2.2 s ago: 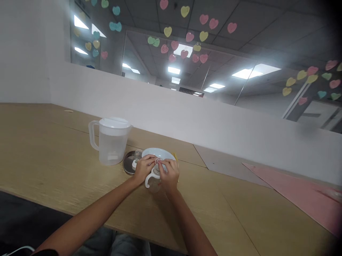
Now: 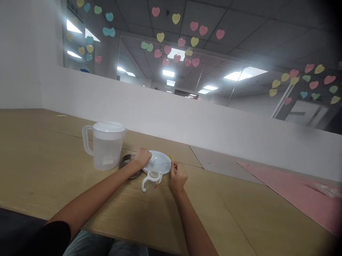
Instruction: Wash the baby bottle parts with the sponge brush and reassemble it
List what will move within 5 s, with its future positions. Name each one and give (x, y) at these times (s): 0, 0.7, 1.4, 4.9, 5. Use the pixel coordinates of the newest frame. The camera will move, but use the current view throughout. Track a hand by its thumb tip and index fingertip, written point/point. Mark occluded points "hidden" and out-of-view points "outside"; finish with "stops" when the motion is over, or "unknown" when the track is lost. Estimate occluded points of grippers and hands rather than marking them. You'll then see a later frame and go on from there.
clear silicone nipple: hidden (157, 144) (158, 168) (152, 170) (152, 170)
left hand: (152, 158)/(150, 161) (158, 149)/(160, 149) (158, 170)/(160, 173) (136, 156)/(140, 155) (135, 158)/(138, 156)
right hand: (173, 163)/(172, 163) (172, 165)/(170, 165) (172, 164)/(170, 163) (150, 174)/(148, 169) (159, 160)/(155, 158)

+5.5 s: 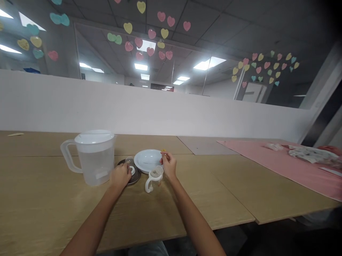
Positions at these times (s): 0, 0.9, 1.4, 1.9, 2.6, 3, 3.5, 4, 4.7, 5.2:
white screw collar ring: (131, 170) (158, 157) (158, 155) (166, 165) (153, 171) stops
clear silicone nipple: (157, 170) (154, 157) (154, 155) (166, 162) (154, 166) stops
left hand: (128, 167)/(127, 167) (148, 156)/(149, 156) (147, 158)/(148, 156) (155, 182)/(151, 162) (153, 181)/(151, 163) (153, 181)/(151, 166) (152, 182)/(150, 163) (152, 182)/(150, 164) (151, 182)/(150, 165) (152, 182)/(150, 167)
right hand: (163, 153)/(160, 153) (153, 163)/(154, 153) (154, 158)/(158, 149) (160, 164)/(167, 160) (157, 169)/(157, 167) (159, 168)/(158, 170) (160, 167)/(156, 166) (160, 167)/(158, 169) (158, 168)/(151, 165) (161, 169)/(159, 173)

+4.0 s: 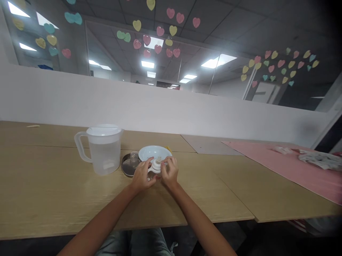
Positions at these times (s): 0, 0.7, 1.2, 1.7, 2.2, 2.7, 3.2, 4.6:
left hand: (156, 175)/(154, 158) (154, 176)/(154, 160) (155, 175)/(154, 161) (156, 175)/(155, 161) (154, 176)/(154, 158) (156, 176)/(155, 161) (158, 172)/(154, 158) (141, 163)/(138, 153)
right hand: (164, 162)/(162, 164) (162, 162)/(155, 160) (164, 164)/(162, 167) (163, 165)/(161, 161) (155, 166)/(158, 157) (155, 165)/(160, 154) (159, 166)/(160, 156) (156, 168)/(157, 158)

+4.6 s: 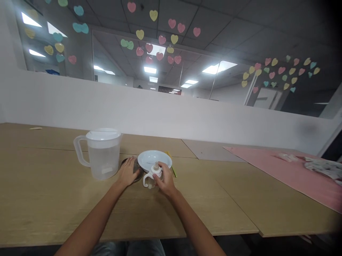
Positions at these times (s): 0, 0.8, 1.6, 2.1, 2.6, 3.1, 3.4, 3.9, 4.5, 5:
clear bottle cap: hidden (132, 158) (156, 164) (156, 165) (157, 164) (154, 164) (155, 165) (157, 167) (159, 164) (167, 161)
left hand: (140, 167)/(137, 157) (134, 159)/(132, 152) (153, 172)/(153, 157) (153, 171)/(152, 158) (154, 172)/(153, 158) (154, 175)/(150, 158) (157, 179)/(151, 160) (157, 179)/(154, 162) stops
right hand: (155, 173)/(156, 163) (154, 173)/(156, 162) (156, 173)/(160, 159) (156, 172)/(161, 160) (156, 174)/(161, 160) (156, 173)/(158, 161) (158, 170)/(159, 163) (155, 169)/(159, 163) (159, 167)/(163, 158) (168, 162)/(171, 153)

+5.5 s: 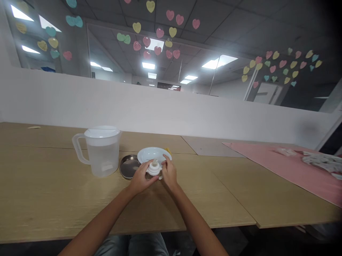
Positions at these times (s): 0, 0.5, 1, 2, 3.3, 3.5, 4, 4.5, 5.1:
white screw collar ring: (154, 168) (155, 167) (153, 165) (168, 153) (171, 154) (162, 157) (163, 158) (162, 159) (161, 161)
clear silicone nipple: (155, 163) (155, 163) (153, 162) (174, 150) (173, 154) (163, 156) (164, 157) hidden hidden
left hand: (158, 176)/(155, 160) (156, 175)/(155, 160) (156, 176)/(152, 158) (158, 176)/(153, 157) (158, 177)/(154, 158) (158, 177)/(154, 158) (156, 175)/(153, 159) (147, 166)/(151, 161) (155, 175)/(153, 165)
right hand: (165, 163)/(162, 154) (153, 166)/(155, 161) (165, 160)/(166, 153) (169, 155)/(170, 150) (168, 156)/(173, 152) (160, 160)/(165, 153) (161, 160)/(164, 153) unknown

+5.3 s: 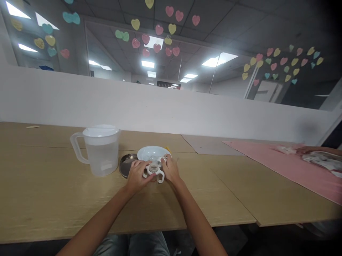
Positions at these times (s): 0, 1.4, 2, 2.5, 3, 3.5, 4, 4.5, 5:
left hand: (155, 173)/(152, 163) (153, 172)/(152, 162) (154, 172)/(153, 162) (154, 172)/(153, 162) (153, 172)/(152, 162) (153, 172)/(152, 163) (140, 162)/(139, 153) (83, 156)/(79, 157) (87, 152)/(88, 153)

